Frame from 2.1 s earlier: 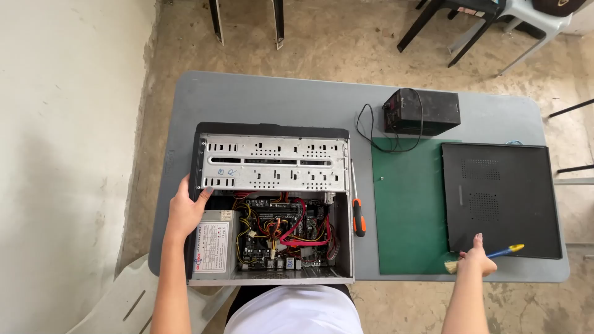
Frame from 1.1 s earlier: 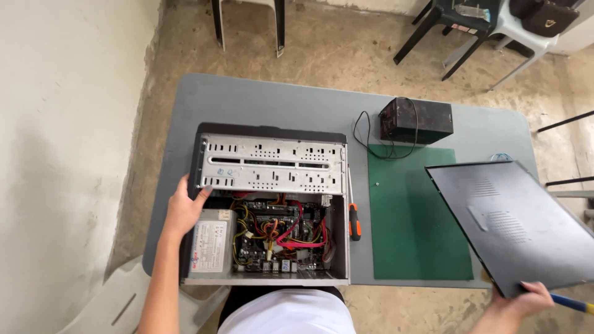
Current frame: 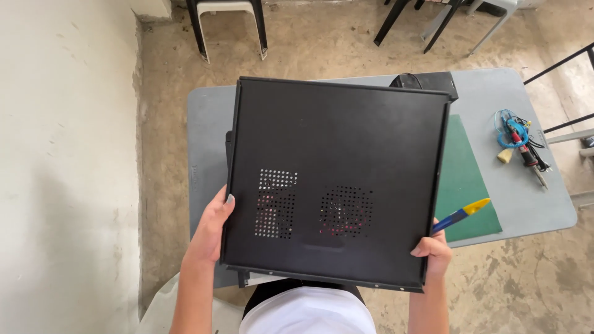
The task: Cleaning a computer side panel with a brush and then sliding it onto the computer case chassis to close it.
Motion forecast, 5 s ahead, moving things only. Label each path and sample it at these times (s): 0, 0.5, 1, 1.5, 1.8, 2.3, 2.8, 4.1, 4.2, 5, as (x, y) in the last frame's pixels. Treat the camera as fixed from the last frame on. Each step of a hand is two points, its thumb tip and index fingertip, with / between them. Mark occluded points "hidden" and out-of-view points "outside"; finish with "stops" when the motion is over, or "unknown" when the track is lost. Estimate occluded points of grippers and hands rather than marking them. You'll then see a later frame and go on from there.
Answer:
black vented computer side panel: (336, 183) (397, 156) (397, 185) (360, 187) (361, 190) (340, 185) (333, 198) (238, 145) (227, 150) (303, 180)
paintbrush with blue and yellow handle: (447, 221) (530, 221) (549, 278) (454, 222) (490, 191) (414, 245) (464, 180) (389, 230) (410, 232) (471, 218)
left hand: (231, 193)/(251, 178) (279, 170)/(285, 156) (285, 113)/(315, 109) (248, 137)/(275, 121) (248, 151)/(273, 131) (227, 135)/(250, 137) (235, 121)/(250, 129) (168, 237)/(175, 210) (165, 242)/(172, 214) (221, 234)/(241, 236)
right hand: (415, 247)/(418, 236) (468, 213)/(480, 182) (507, 254)/(503, 243) (460, 196)/(424, 194) (460, 193)/(426, 181) (412, 229)/(395, 216) (441, 164)/(431, 162) (384, 221)/(345, 227) (407, 222)/(357, 231) (421, 193)/(427, 195)

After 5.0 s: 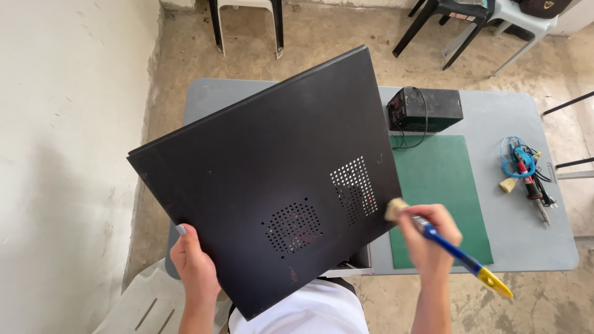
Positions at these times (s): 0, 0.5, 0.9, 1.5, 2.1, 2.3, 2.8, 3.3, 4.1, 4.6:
black vented computer side panel: (278, 181) (314, 191) (321, 207) (300, 208) (289, 217) (304, 222) (307, 224) (295, 214) (294, 214) (293, 207)
paintbrush with blue and yellow handle: (445, 245) (328, 293) (414, 257) (364, 276) (439, 242) (438, 246) (416, 239) (400, 222) (393, 226) (395, 218)
left hand: (183, 225)/(207, 229) (231, 221)/(231, 250) (227, 227)/(223, 254) (213, 225)/(212, 254) (196, 214)/(188, 243) (217, 203)/(204, 232) (232, 209)/(226, 194) (215, 203)/(213, 189) (219, 206)/(224, 193) (257, 279)/(235, 220)
right hand: (398, 211)/(404, 214) (284, 268)/(286, 274) (375, 210)/(380, 219) (316, 249)/(320, 254) (419, 215)/(414, 209) (399, 227)/(387, 225) (390, 241)/(388, 229) (380, 226)/(377, 216) (374, 226)/(374, 215) (373, 219)/(373, 209)

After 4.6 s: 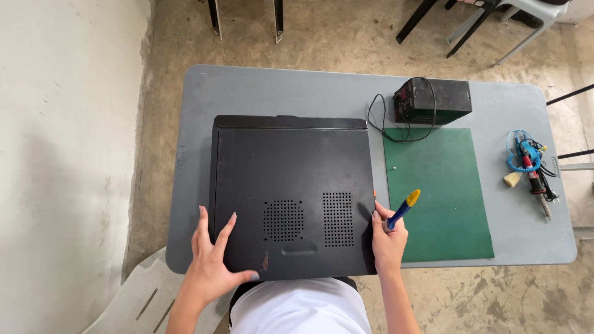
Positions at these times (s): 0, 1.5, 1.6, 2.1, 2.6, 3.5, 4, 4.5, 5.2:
paintbrush with blue and yellow handle: (399, 213) (356, 264) (355, 263) (354, 262) (403, 191) (379, 149) (306, 198) (230, 230) (223, 194)
left hand: (258, 275)/(235, 215) (249, 284)/(213, 226) (249, 284)/(213, 226) (248, 282)/(213, 226) (223, 228)/(199, 192) (221, 180)/(210, 158) (214, 178)/(208, 160) stops
right hand: (377, 215)/(376, 204) (352, 282)/(365, 234) (352, 280)/(367, 232) (352, 279)/(372, 227) (388, 202)/(383, 193) (371, 163)/(370, 155) (285, 211)/(281, 208) (213, 240)/(216, 235) (214, 203)/(215, 196)

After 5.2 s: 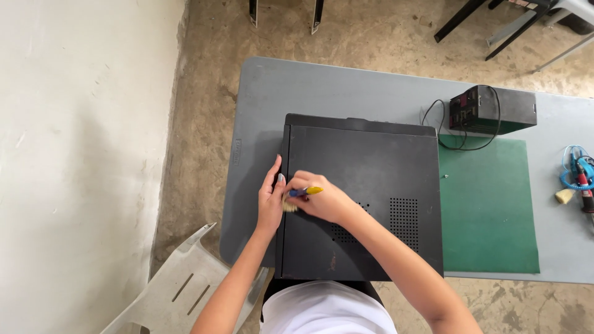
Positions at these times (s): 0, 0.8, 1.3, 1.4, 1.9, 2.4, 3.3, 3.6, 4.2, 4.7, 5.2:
paintbrush with blue and yellow handle: (299, 194) (304, 147) (314, 127) (330, 127) (442, 140) (334, 151) (420, 153) (317, 167) (464, 175) (321, 193) (466, 207)
right hand: (290, 202)/(291, 195) (292, 160)/(295, 150) (299, 126)/(304, 123) (315, 127)/(321, 123) (427, 137)/(431, 134) (312, 148)/(313, 140) (410, 142)/(413, 140) (303, 166)/(305, 160) (446, 165)/(451, 164) (300, 189)/(303, 184) (437, 190)/(438, 187)

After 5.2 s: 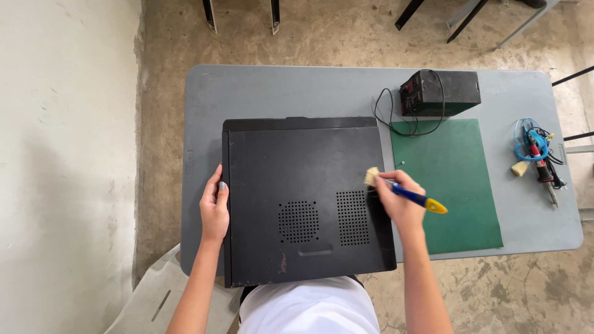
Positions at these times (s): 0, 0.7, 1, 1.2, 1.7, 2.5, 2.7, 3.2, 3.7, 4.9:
paintbrush with blue and yellow handle: (406, 193) (284, 212) (388, 209) (406, 208) (254, 239) (361, 232) (270, 262) (356, 222) (313, 237) (295, 252)
right hand: (378, 179)/(379, 177) (268, 206)/(269, 203) (363, 195)/(362, 191) (387, 193)/(387, 193) (241, 232)/(241, 229) (335, 211)/(333, 208) (244, 254)/(244, 247) (334, 207)/(333, 204) (289, 227)/(291, 222) (262, 244)/(273, 244)

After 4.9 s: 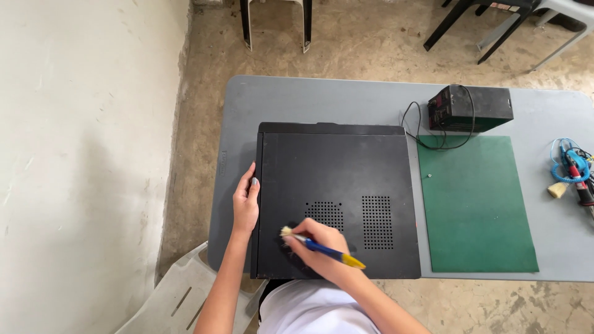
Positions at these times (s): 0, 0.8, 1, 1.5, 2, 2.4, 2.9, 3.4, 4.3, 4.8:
paintbrush with blue and yellow handle: (320, 248) (389, 240) (307, 260) (449, 249) (295, 277) (452, 263) (374, 279) (459, 262) (411, 271) (367, 265)
left hand: (256, 181)/(254, 165) (256, 181)/(254, 165) (256, 181)/(253, 165) (257, 180)/(254, 165) (257, 181)/(254, 165) (270, 192)/(274, 170) (330, 257)/(338, 234) (330, 252)/(338, 234) (316, 249)/(338, 234) (313, 242)/(319, 218)
right hand: (290, 237)/(299, 238) (351, 221)/(361, 228) (282, 253)/(294, 254) (428, 240)/(436, 250) (284, 273)/(285, 270) (410, 256)/(413, 259) (347, 262)/(350, 263) (435, 241)/(437, 242) (392, 259)/(394, 264) (340, 248)/(344, 247)

